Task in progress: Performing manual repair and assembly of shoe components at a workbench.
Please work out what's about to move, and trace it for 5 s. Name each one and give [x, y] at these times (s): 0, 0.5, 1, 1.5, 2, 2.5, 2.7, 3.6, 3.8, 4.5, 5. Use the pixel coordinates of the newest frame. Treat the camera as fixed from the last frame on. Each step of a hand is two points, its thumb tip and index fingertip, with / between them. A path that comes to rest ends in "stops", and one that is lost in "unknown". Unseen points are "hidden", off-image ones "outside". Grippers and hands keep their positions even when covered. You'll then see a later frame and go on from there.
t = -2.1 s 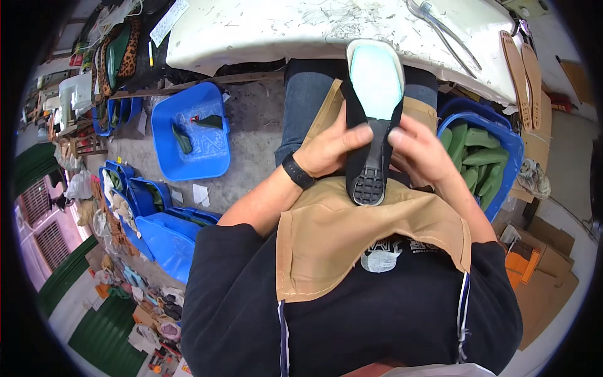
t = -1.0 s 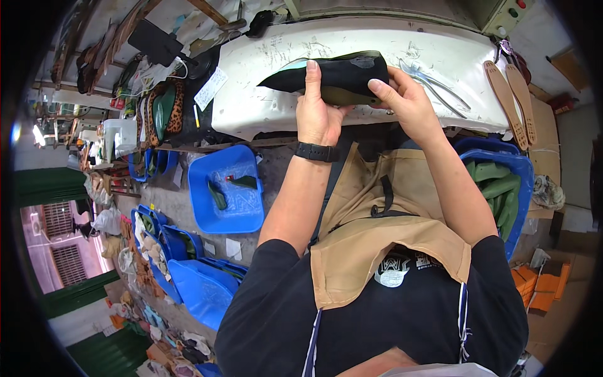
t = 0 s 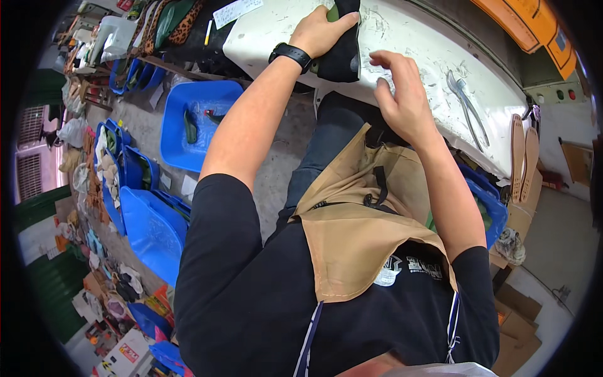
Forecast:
black shoe on green last with light-blue sole pad: [343, 33] [347, 39] [348, 37] [352, 39] [351, 39] [351, 39] [351, 39] [350, 37] [348, 36] [271, 23] [268, 23]
right hand: [379, 86]/[370, 63] [373, 97]/[361, 81] [372, 100]/[360, 90] [377, 96]/[366, 85] [379, 99]/[367, 89] [378, 106]/[366, 96] [374, 112]/[364, 101] [361, 87]/[370, 85] [361, 86]/[367, 83] unknown

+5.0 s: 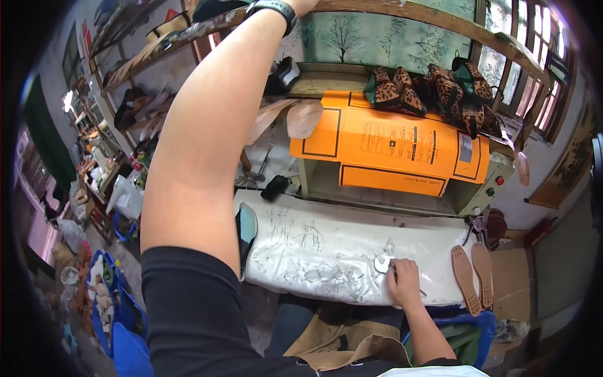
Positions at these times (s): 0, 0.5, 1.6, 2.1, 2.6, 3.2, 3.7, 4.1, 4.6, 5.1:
black shoe on green last with light-blue sole pad: hidden hidden [351, 247] [353, 247] [343, 246] [354, 248] [344, 237] [345, 242] [338, 323] [337, 340]
left hand: outside outside [341, 258]/[344, 234] [348, 254]/[344, 230] [347, 249]/[338, 222] [354, 254]/[341, 220] [347, 238]/[340, 216] [348, 243]/[339, 218] [336, 326]/[336, 299] [337, 344]/[338, 318]
right hand: [390, 272]/[392, 262] [386, 275]/[390, 264] [364, 254]/[360, 244] [350, 275]/[355, 267] [348, 275]/[351, 262] [363, 269]/[368, 258] [351, 288]/[359, 263] [352, 279]/[358, 261] [347, 335]/[346, 313] [343, 348]/[340, 332]

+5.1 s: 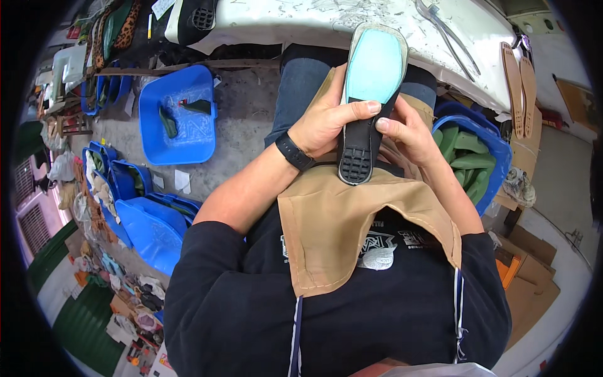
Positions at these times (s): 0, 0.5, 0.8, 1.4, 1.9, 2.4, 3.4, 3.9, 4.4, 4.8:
black shoe on green last with light-blue sole pad: [369, 106] [365, 107] [372, 109] [366, 110] [361, 84] [359, 106] [355, 116] [356, 116] [370, 115] [373, 117]
metal lasting pliers: [447, 34] [447, 34] [447, 34] [447, 34] [447, 34] [449, 40] [400, 105] [397, 115] [410, 120] [409, 104]
left hand: [377, 108]/[367, 71] [372, 108]/[366, 74] [358, 111]/[362, 79] [355, 113]/[353, 77] [363, 82]/[361, 41] [366, 82]/[361, 65] [369, 82]/[371, 65] [365, 84]/[370, 71] [362, 86]/[377, 77] [368, 112]/[373, 89]
right hand: [380, 120]/[368, 96] [377, 117]/[366, 103] [381, 122]/[368, 104] [380, 119]/[367, 101] [373, 105]/[365, 82] [445, 57]/[455, 40] [398, 125]/[404, 141] [400, 134]/[406, 147] [403, 133]/[410, 148] [406, 120]/[413, 138]

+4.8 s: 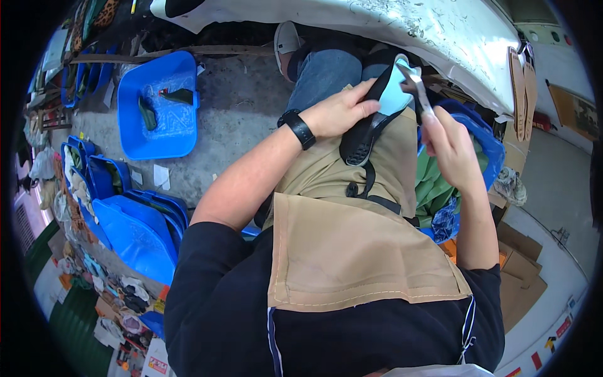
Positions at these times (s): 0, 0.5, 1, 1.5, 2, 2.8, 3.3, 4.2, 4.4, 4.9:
black shoe on green last with light-blue sole pad: [379, 110] [379, 112] [380, 116] [382, 115] [381, 120] [382, 124] [381, 126] [381, 128] stops
metal lasting pliers: [423, 99] [407, 101] [430, 101] [430, 114] [421, 125] [434, 115] [435, 119] [438, 116] [433, 128] [432, 129]
left hand: [375, 105]/[378, 80] [372, 122]/[374, 83] [389, 114]/[380, 73] [391, 85]/[394, 58] [389, 89]/[398, 62] [398, 84]/[413, 68] [402, 81]/[420, 74] [406, 80]/[421, 82] [407, 83]/[421, 86] [406, 87]/[419, 91]
right hand: [419, 116]/[423, 136] [397, 124]/[404, 137] [417, 116]/[425, 132] [436, 126]/[452, 134] [429, 137]/[444, 147] [439, 133]/[455, 146] [440, 137]/[456, 149] [440, 137]/[455, 150] [437, 143]/[452, 156] [431, 145]/[446, 159]

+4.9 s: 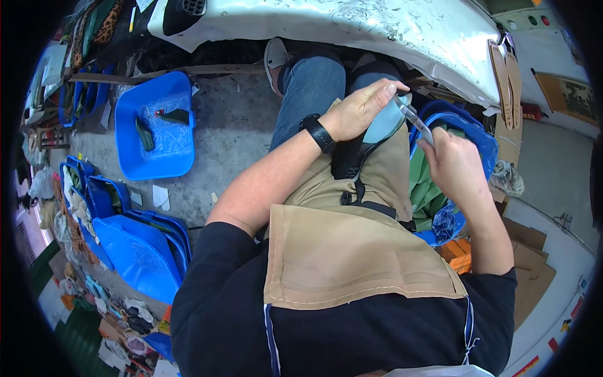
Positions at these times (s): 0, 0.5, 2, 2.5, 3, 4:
black shoe on green last with light-blue sole pad: [370, 135] [367, 132] [359, 130] [350, 130] [343, 133] [337, 130]
metal lasting pliers: [419, 125] [420, 127] [395, 123] [385, 125] [378, 127] [364, 125]
left hand: [391, 89]/[404, 92] [385, 84]/[400, 86] [375, 78]/[387, 82] [364, 80]/[373, 90] [357, 84]/[363, 93] [347, 86]/[345, 97]
right hand: [421, 142]/[437, 155] [414, 144]/[415, 162] [389, 141]/[395, 155] [387, 144]/[394, 156] [374, 144]/[384, 159] [371, 150]/[380, 156]

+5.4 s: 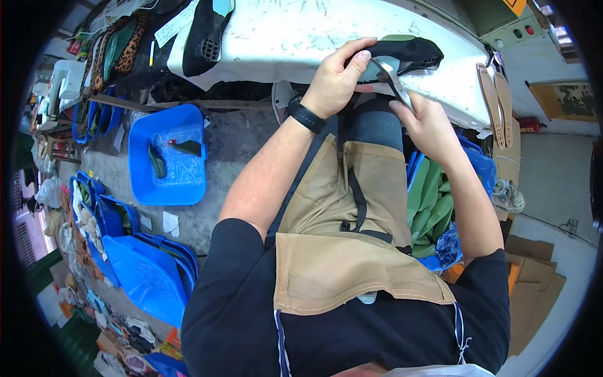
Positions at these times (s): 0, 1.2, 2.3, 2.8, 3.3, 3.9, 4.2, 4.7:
black shoe on green last with light-blue sole pad: [396, 56] [389, 55] [387, 49] [376, 146] [356, 173] [370, 200] [370, 212] [363, 193]
metal lasting pliers: [399, 92] [408, 61] [410, 47] [392, 68] [412, 52] [423, 90] stops
left hand: [369, 52]/[376, 41] [369, 74]/[370, 41] [362, 59]/[359, 35] [357, 183]/[359, 132] [349, 135]/[375, 138] [388, 224]/[383, 168] [386, 239]/[389, 187] [378, 198]/[376, 166]
right hand: [397, 106]/[405, 118] [391, 87]/[394, 105] [432, 55]/[425, 77] [390, 78]/[380, 91] [408, 65]/[414, 62] [372, 201]/[352, 165] [368, 220]/[344, 184] [354, 171]/[347, 163]

